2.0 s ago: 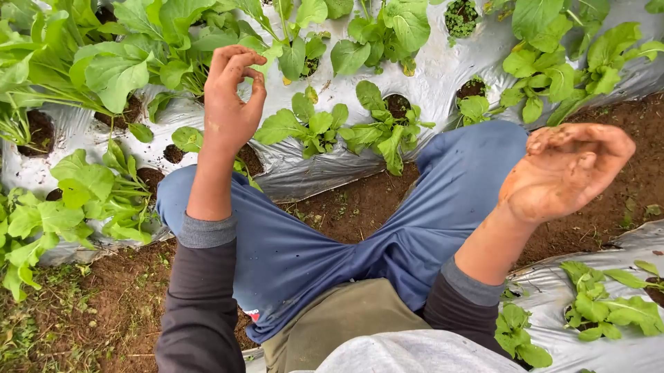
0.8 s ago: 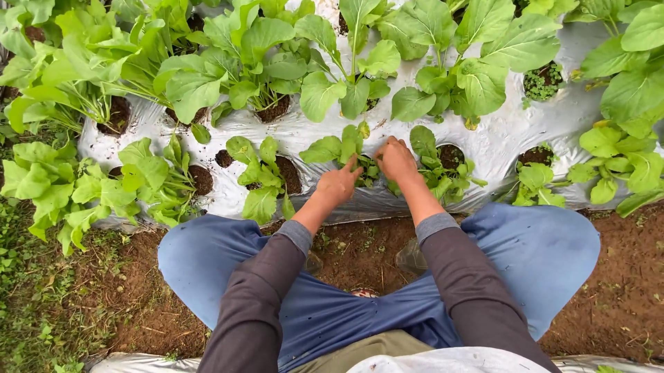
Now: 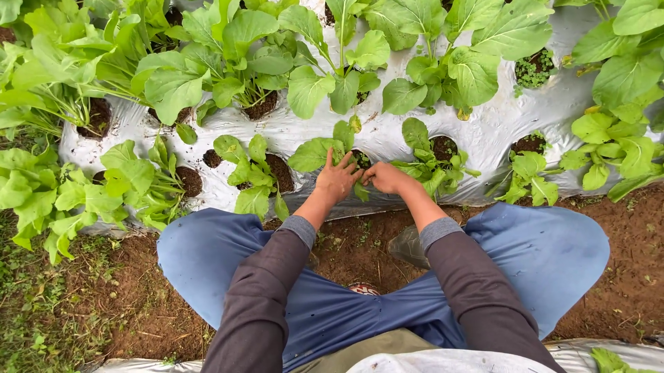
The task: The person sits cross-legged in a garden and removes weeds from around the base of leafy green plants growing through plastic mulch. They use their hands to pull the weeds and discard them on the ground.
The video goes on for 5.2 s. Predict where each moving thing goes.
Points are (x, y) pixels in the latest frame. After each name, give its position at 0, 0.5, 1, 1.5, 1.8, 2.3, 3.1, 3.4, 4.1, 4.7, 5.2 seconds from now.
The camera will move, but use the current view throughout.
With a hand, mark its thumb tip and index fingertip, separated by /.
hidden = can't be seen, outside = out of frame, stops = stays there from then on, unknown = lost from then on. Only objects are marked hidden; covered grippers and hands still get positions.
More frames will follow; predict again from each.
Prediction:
small green weed sprigs: (362, 161) (364, 158) (372, 149) (362, 159) (364, 157) (360, 154) (364, 148) (371, 145) hidden hidden hidden
right hand: (372, 177)/(362, 181) (368, 164)/(369, 154) (370, 149)/(369, 147) (366, 162)/(368, 163) (367, 158)/(369, 153) (360, 152)/(363, 151) (364, 151)/(366, 149) (374, 143)/(373, 140) (361, 151)/(364, 150) (375, 165)/(375, 162) (373, 169)/(372, 166)

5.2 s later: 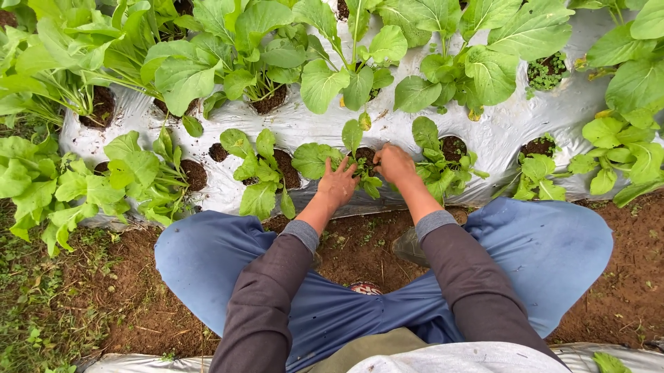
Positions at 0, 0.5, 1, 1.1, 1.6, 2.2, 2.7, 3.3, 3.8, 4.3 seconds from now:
small leafy green plant: (337, 157) (351, 157) (349, 158) (351, 155) (346, 152) (385, 147) (392, 141) stops
left hand: (347, 184)/(355, 178) (356, 169)/(352, 151) (342, 166)/(338, 147) (342, 170)/(344, 155) (331, 150)/(312, 144) (333, 152)/(332, 145) (353, 164)/(351, 156) (358, 169)/(353, 163) stops
right hand: (379, 167)/(378, 165) (384, 163)/(383, 161) (376, 144)/(370, 142) (371, 158)/(366, 158) (368, 181)/(361, 178) (373, 177)/(363, 160) (375, 171)/(366, 156) (376, 169)/(365, 155) (377, 169)/(368, 163) (377, 175)/(367, 158)

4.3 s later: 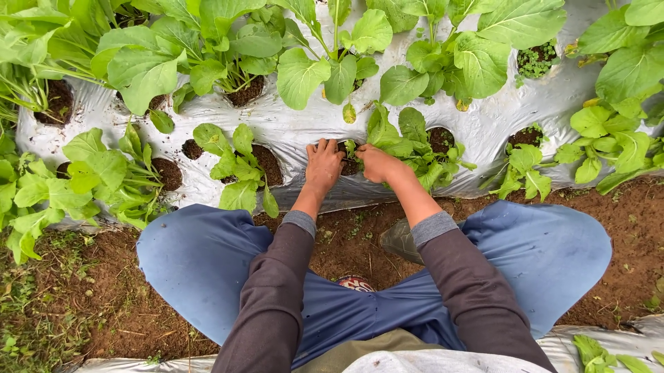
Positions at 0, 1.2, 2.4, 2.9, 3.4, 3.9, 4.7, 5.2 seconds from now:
small leafy green plant: (384, 134) (385, 134) (386, 134) (387, 134) (387, 133) (388, 132) (350, 138) (350, 138)
left hand: (343, 163)/(339, 158) (341, 165)/(338, 162) (336, 169)/(334, 170) (343, 173)/(342, 167) (349, 171)/(346, 169) (351, 171)/(347, 174) (346, 201)/(345, 194) (347, 157)/(351, 152)
right hand: (367, 170)/(356, 152) (368, 170)/(358, 154) (363, 170)/(357, 156) (363, 168)/(360, 154) (363, 167)/(358, 154) (361, 165)/(358, 154) (419, 142)/(418, 131) (430, 124)/(431, 114)

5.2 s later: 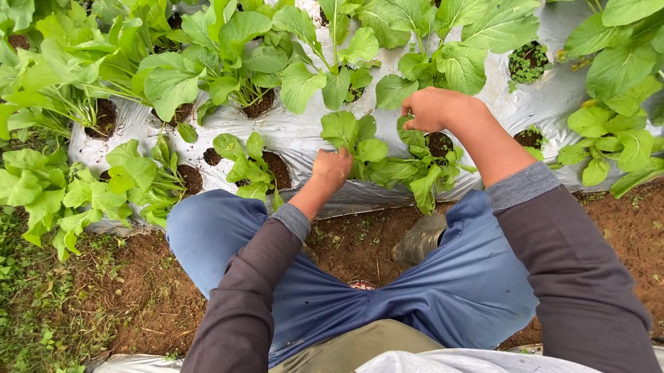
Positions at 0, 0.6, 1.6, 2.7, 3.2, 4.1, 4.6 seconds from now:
left hand: (340, 163)/(345, 159) (315, 127)/(327, 116) (326, 113)/(324, 109) (324, 89)/(333, 79) (322, 97)/(331, 84) (322, 94)/(321, 90) (318, 96)/(321, 92)
right hand: (407, 127)/(409, 118) (391, 127)/(394, 129) (355, 96)/(359, 98) (350, 93)/(354, 96) (338, 101)/(342, 104) (331, 104)/(331, 104) (328, 109)/(329, 108)

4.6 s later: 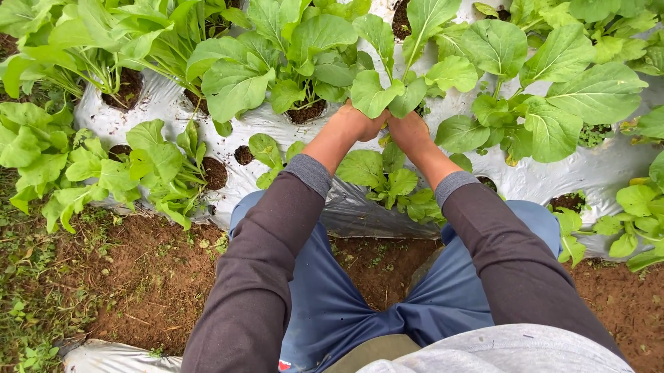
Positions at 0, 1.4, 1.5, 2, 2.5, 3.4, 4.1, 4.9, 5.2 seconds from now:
left hand: (382, 116)/(382, 110) (376, 124)/(382, 117) (376, 124)/(381, 117) (376, 127)/(380, 118) (377, 128)/(381, 117) (380, 125)/(379, 120) (394, 141)/(404, 132) (384, 121)/(380, 88) (385, 128)/(385, 107)
right hand: (383, 128)/(383, 127) (394, 152)/(392, 153) (400, 141)/(391, 136) (407, 137)/(401, 130) (408, 142)/(393, 132) (415, 187)/(411, 185) (429, 147)/(411, 131) (413, 124)/(418, 116) (419, 124)/(421, 122)

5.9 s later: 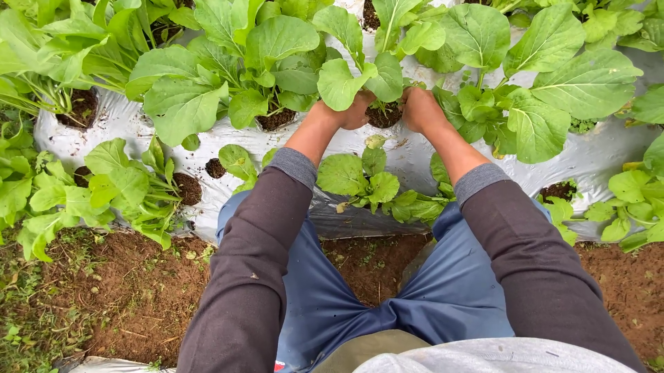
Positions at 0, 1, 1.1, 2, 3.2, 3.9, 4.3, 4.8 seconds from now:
left hand: (367, 120)/(369, 97) (367, 118)/(373, 94) (368, 117)/(373, 94) (368, 119)/(371, 92) (348, 140)/(343, 134) (363, 145)/(371, 126) (361, 120)/(393, 92) (370, 110)/(387, 93)
right hand: (404, 107)/(402, 104) (398, 103)/(407, 92) (403, 101)/(409, 94) (405, 98)/(408, 92) (365, 203)/(361, 198) (407, 134)/(397, 124) (412, 130)/(401, 106) (400, 128)/(389, 116)

